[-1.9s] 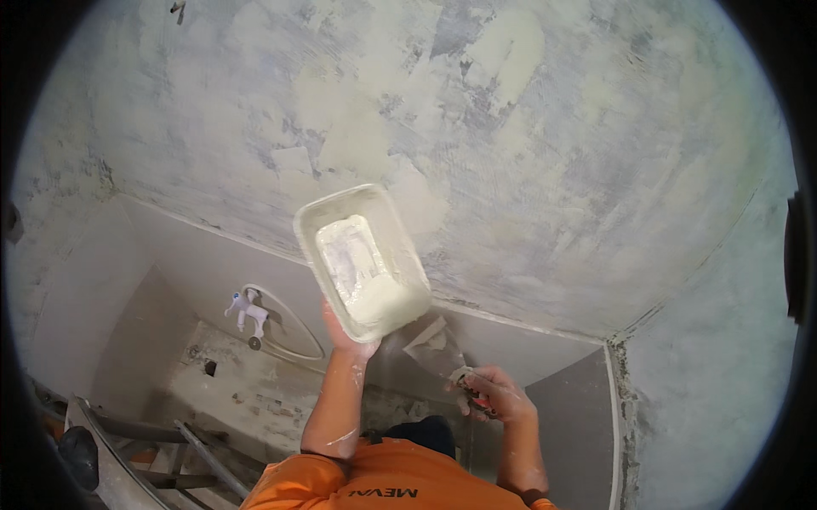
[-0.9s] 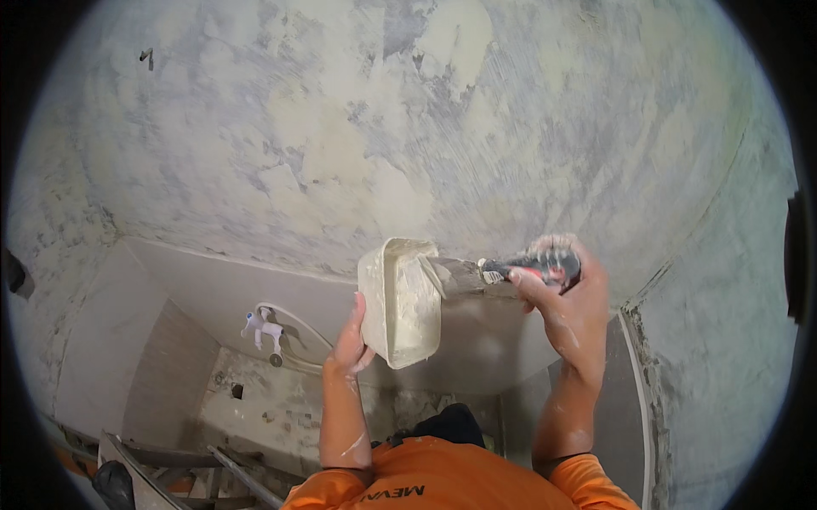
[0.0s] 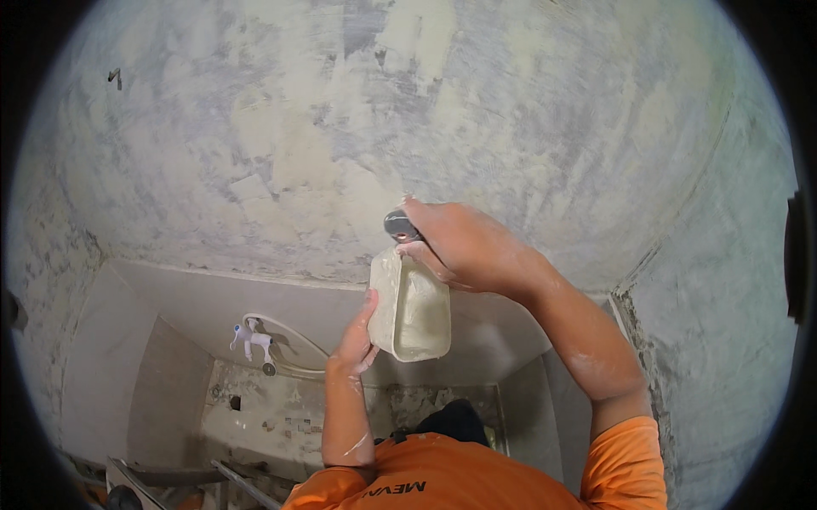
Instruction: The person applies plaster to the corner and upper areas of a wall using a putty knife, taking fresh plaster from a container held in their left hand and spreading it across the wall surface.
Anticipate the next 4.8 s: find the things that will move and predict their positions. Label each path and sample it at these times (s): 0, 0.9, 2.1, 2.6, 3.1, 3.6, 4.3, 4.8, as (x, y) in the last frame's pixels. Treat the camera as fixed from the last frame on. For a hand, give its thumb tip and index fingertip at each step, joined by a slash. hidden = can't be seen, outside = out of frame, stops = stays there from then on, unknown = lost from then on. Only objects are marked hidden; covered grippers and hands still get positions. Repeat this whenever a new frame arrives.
white plastic plaster container: (410, 305) (383, 267) (379, 282) (359, 262) (319, 269) (327, 285) (313, 272) (398, 158)
putty knife with black and red handle: (403, 232) (388, 307) (437, 282) (429, 337) (428, 335) (401, 327) (389, 326) (545, 15)
left hand: (370, 291)/(392, 292) (345, 277)/(374, 272) (332, 291)/(361, 271) (315, 279)/(346, 255) (281, 289)/(304, 263) (284, 291)/(303, 271) (280, 295)/(281, 279) (339, 183)/(348, 157)
right hand: (410, 251)/(412, 228) (398, 331)/(381, 316) (461, 261)/(462, 265) (454, 367)/(454, 344) (451, 363)/(445, 337) (426, 347)/(423, 343) (417, 331)/(400, 350) (549, 46)/(529, 25)

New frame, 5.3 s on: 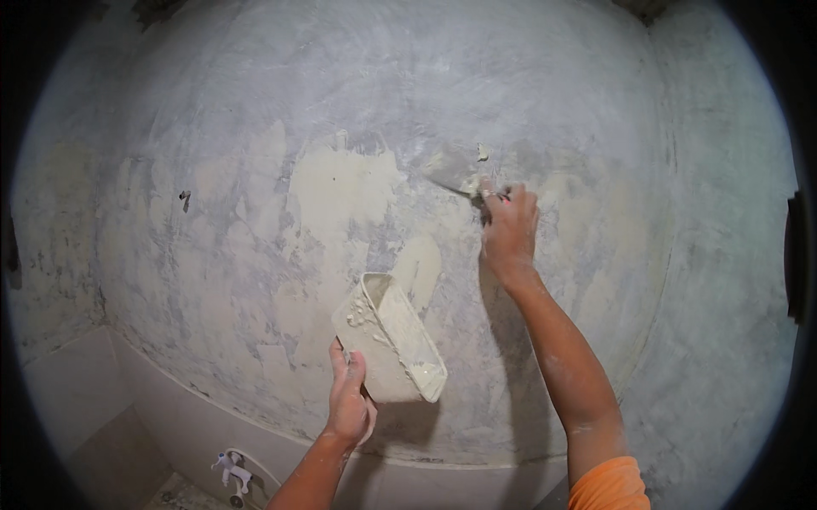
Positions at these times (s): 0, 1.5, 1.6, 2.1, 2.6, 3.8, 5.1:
white plastic plaster container: (389, 338) (381, 288) (371, 281) (378, 276) (368, 293) (433, 313) (415, 374)
putty knife with black and red handle: (472, 187) (494, 303) (493, 351) (514, 294) (561, 264) (604, 278) (439, 426)
left hand: (353, 349)/(351, 329) (321, 305)/(352, 283) (319, 297)/(350, 273) (323, 293)/(349, 270) (309, 304)/(340, 290) (368, 316)/(394, 304) (377, 381)/(386, 362)
right hand: (495, 214)/(484, 183) (497, 338)/(500, 310) (502, 378)/(501, 355) (517, 335)/(519, 304) (560, 317)/(560, 298) (599, 308)/(607, 291) (434, 438)/(450, 417)

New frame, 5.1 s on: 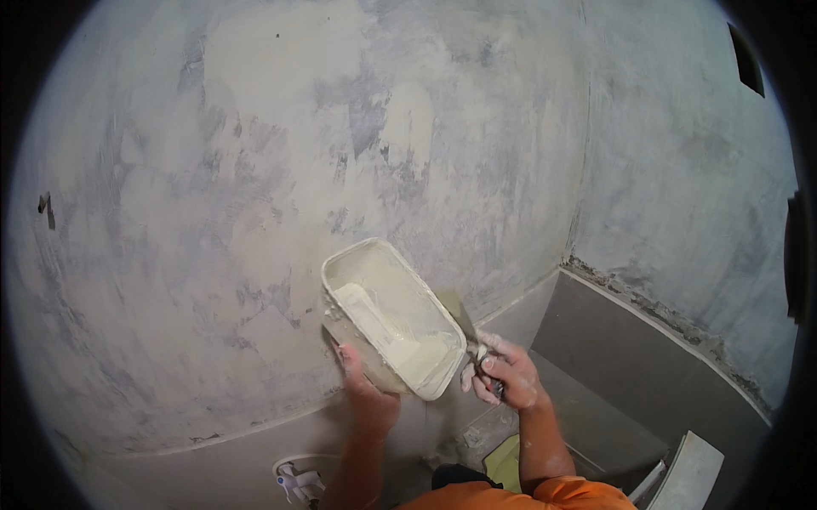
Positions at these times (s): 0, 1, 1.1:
white plastic plaster container: (392, 319) (452, 287) (453, 289)
putty knife with black and red handle: (474, 348) (558, 376) (560, 374)
left hand: (368, 364)/(341, 332) (409, 303)/(425, 278) (411, 301)/(425, 276)
right hand: (486, 363)/(470, 329) (562, 402)/(560, 378) (564, 401)/(562, 378)

